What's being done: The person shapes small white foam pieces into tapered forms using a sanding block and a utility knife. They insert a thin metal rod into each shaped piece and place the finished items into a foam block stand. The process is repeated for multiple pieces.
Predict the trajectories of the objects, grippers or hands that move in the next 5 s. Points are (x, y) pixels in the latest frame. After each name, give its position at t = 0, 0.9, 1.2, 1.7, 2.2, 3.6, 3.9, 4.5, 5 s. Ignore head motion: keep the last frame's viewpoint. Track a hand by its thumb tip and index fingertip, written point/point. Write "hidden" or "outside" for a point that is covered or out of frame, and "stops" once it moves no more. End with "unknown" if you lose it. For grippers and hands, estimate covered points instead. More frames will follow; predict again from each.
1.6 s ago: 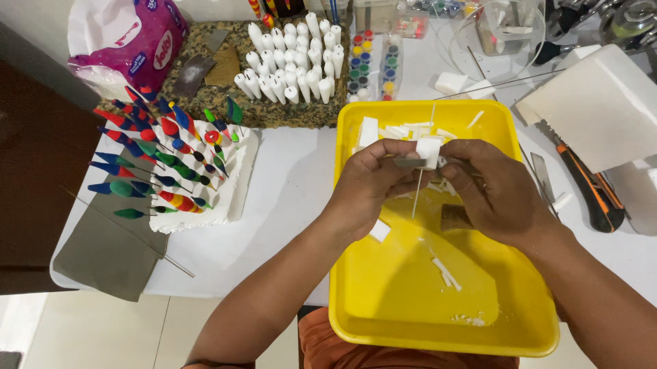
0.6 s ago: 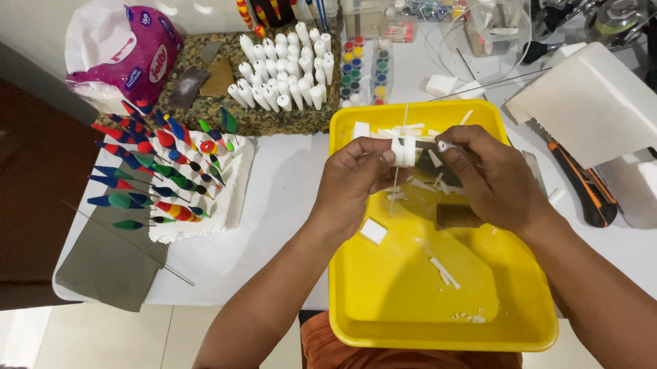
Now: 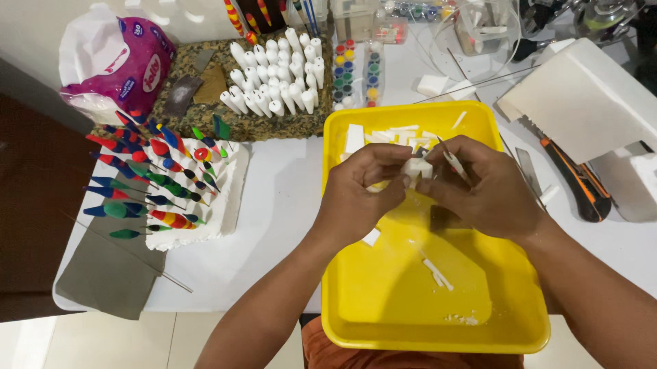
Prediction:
white foam piece on a thin rod: (417, 169) (402, 160) (407, 159) (408, 161) (413, 165) (417, 173) (418, 168) (406, 157) (409, 159)
slim white and red utility knife: (455, 164) (434, 172) (432, 174) (434, 172) (437, 168) (456, 171) (457, 169) (429, 173) (429, 173)
left hand: (408, 182)/(408, 156) (392, 163)/(403, 146) (395, 166)/(406, 149) (397, 168)/(404, 152) (400, 182)/(407, 159) (407, 182)/(411, 164) (412, 183)/(417, 157) (393, 165)/(398, 149) (395, 166)/(401, 151)
right hand: (422, 188)/(432, 164) (436, 180)/(430, 162) (431, 185)/(429, 167) (432, 182)/(433, 163) (435, 176)/(437, 159) (426, 188)/(436, 167) (426, 181)/(437, 173) (432, 180)/(426, 165) (431, 179)/(429, 165)

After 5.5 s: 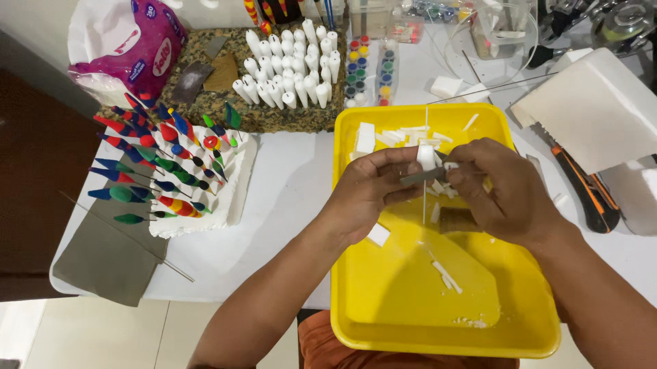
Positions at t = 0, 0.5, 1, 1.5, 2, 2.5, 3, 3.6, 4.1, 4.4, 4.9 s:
white foam piece on a thin rod: (426, 159) (425, 158) (428, 163) (423, 159) (437, 171) (431, 164) (421, 160) (421, 160) (423, 165) (427, 166) (421, 161)
slim white and red utility knife: (452, 167) (469, 158) (465, 155) (474, 147) (481, 166) (474, 166) (445, 172) (453, 163) (463, 156) (466, 153) (488, 147)
left hand: (413, 170)/(417, 151) (413, 172)/(417, 152) (415, 173)/(418, 153) (411, 168)/(415, 150) (426, 176)/(435, 158) (420, 171)/(427, 153) (411, 163)/(418, 154) (409, 175)/(416, 155) (413, 170)/(418, 157) (415, 170)/(420, 160) (412, 165)/(420, 150)
right hand: (456, 173)/(452, 160) (465, 164)/(460, 155) (464, 159)/(458, 153) (472, 149)/(468, 143) (445, 186)/(456, 162) (455, 182)/(457, 163) (447, 178)/(445, 164) (453, 168)/(449, 160) (460, 159)/(455, 153) (462, 156)/(458, 149) (470, 161)/(473, 142)

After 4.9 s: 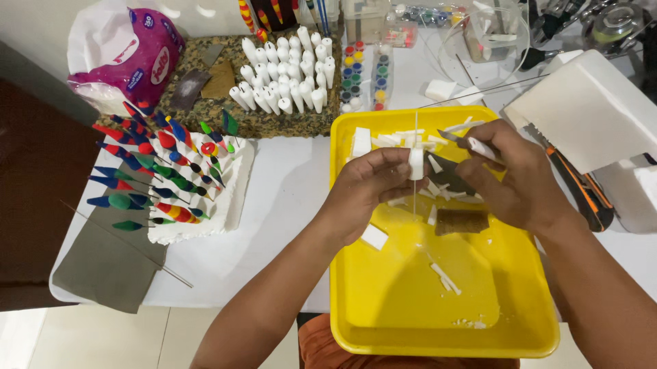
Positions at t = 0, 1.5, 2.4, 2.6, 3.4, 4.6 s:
white foam piece on a thin rod: (416, 164) (437, 178) (420, 165) (423, 166) (424, 171) (436, 179)
slim white and red utility knife: (481, 149) (491, 179) (444, 179) (444, 179) (450, 166) (477, 176)
left hand: (407, 167)/(415, 153) (424, 183)/(429, 162) (410, 173)/(425, 156) (410, 175)/(423, 158) (412, 185)/(422, 165) (427, 191)/(428, 171)
right hand: (464, 163)/(467, 144) (441, 189)/(444, 170) (448, 183)/(442, 173) (450, 182)/(444, 173) (454, 171)/(447, 164) (440, 191)/(446, 169)

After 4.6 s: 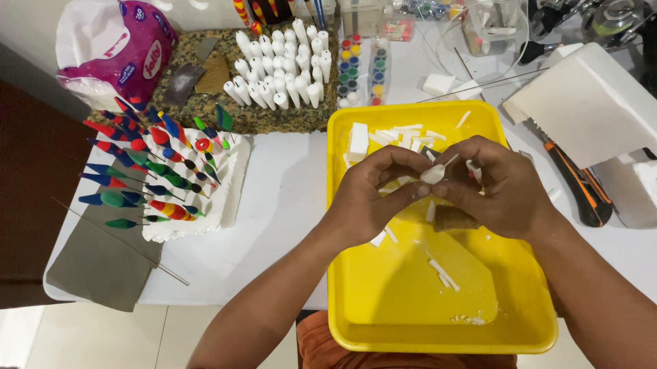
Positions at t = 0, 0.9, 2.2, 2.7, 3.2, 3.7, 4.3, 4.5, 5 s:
white foam piece on a thin rod: (433, 175) (419, 153) (424, 165) (419, 157) (421, 159) stops
slim white and red utility knife: (474, 171) (444, 172) (452, 158) (457, 161) (442, 171) (439, 174) (439, 175) (439, 171) (449, 160)
left hand: (425, 187)/(425, 167) (393, 196)/(413, 145) (414, 177)/(419, 158) (413, 176)/(416, 149) (405, 169)/(411, 157) (409, 171)/(413, 159) stops
right hand: (437, 187)/(443, 165) (447, 179)/(441, 165) (452, 167)/(449, 154) (457, 169)/(452, 157) (442, 179)/(439, 167) (437, 180)/(438, 171) (437, 180)/(438, 171) (440, 177)/(439, 168) (450, 167)/(444, 158)

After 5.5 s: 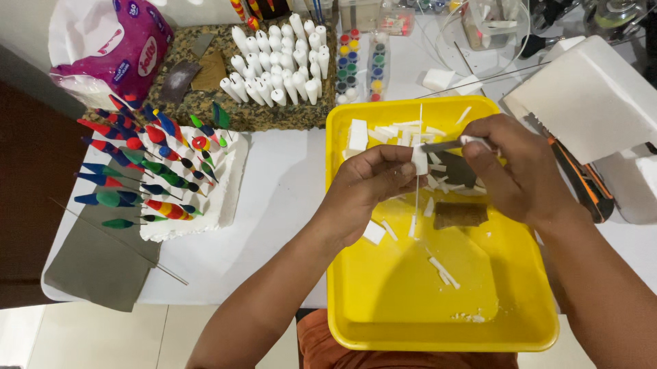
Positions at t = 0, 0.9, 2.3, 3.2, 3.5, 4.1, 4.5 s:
white foam piece on a thin rod: (420, 161) (428, 166) (435, 171) (423, 162) (419, 158) (420, 163) (421, 166)
slim white and red utility knife: (473, 141) (444, 160) (481, 164) (442, 172) (446, 163) (453, 155) (461, 148)
left hand: (409, 172)/(412, 154) (416, 179)/(420, 155) (428, 180)/(436, 158) (413, 168)/(423, 151) (410, 174)/(420, 151) stops
right hand: (470, 149)/(462, 142) (444, 166)/(441, 153) (444, 175)/(449, 165) (441, 179)/(441, 169) (447, 171)/(443, 159) (452, 163)/(448, 153) (456, 156)/(451, 149)

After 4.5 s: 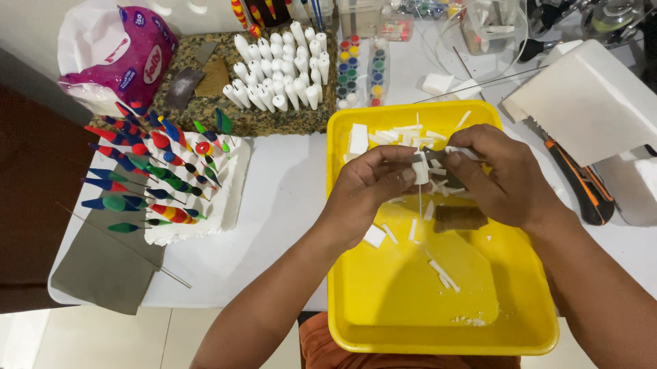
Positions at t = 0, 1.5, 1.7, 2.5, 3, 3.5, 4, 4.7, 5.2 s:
white foam piece on a thin rod: (420, 169) (425, 175) (404, 151) (392, 147) (386, 145) (401, 151) (399, 148) (409, 142) (418, 146)
slim white and red utility knife: (459, 152) (480, 168) (478, 132) (428, 237) (415, 231) stops
folded brown sandpaper: (460, 218) (460, 218) (460, 218) (461, 250) (455, 300) stops
small dark gray sandpaper sheet: (449, 176) (449, 176) (449, 176) (449, 176) (449, 176) (455, 168) (455, 172) (432, 140) (450, 151)
left hand: (411, 175)/(415, 155) (423, 187)/(425, 159) (397, 159)/(410, 131) (381, 147)/(394, 134) (378, 143)/(394, 127) (395, 152)/(408, 136) (394, 150)/(406, 135) (406, 147)/(413, 129) (414, 153)/(422, 128)
right hand: (454, 159)/(449, 153) (440, 180)/(440, 163) (467, 146)/(466, 134) (423, 212)/(413, 195) (453, 233)/(444, 219) (449, 183)/(442, 153) (462, 157)/(463, 153) (435, 148)/(432, 124) (462, 146)/(439, 132)

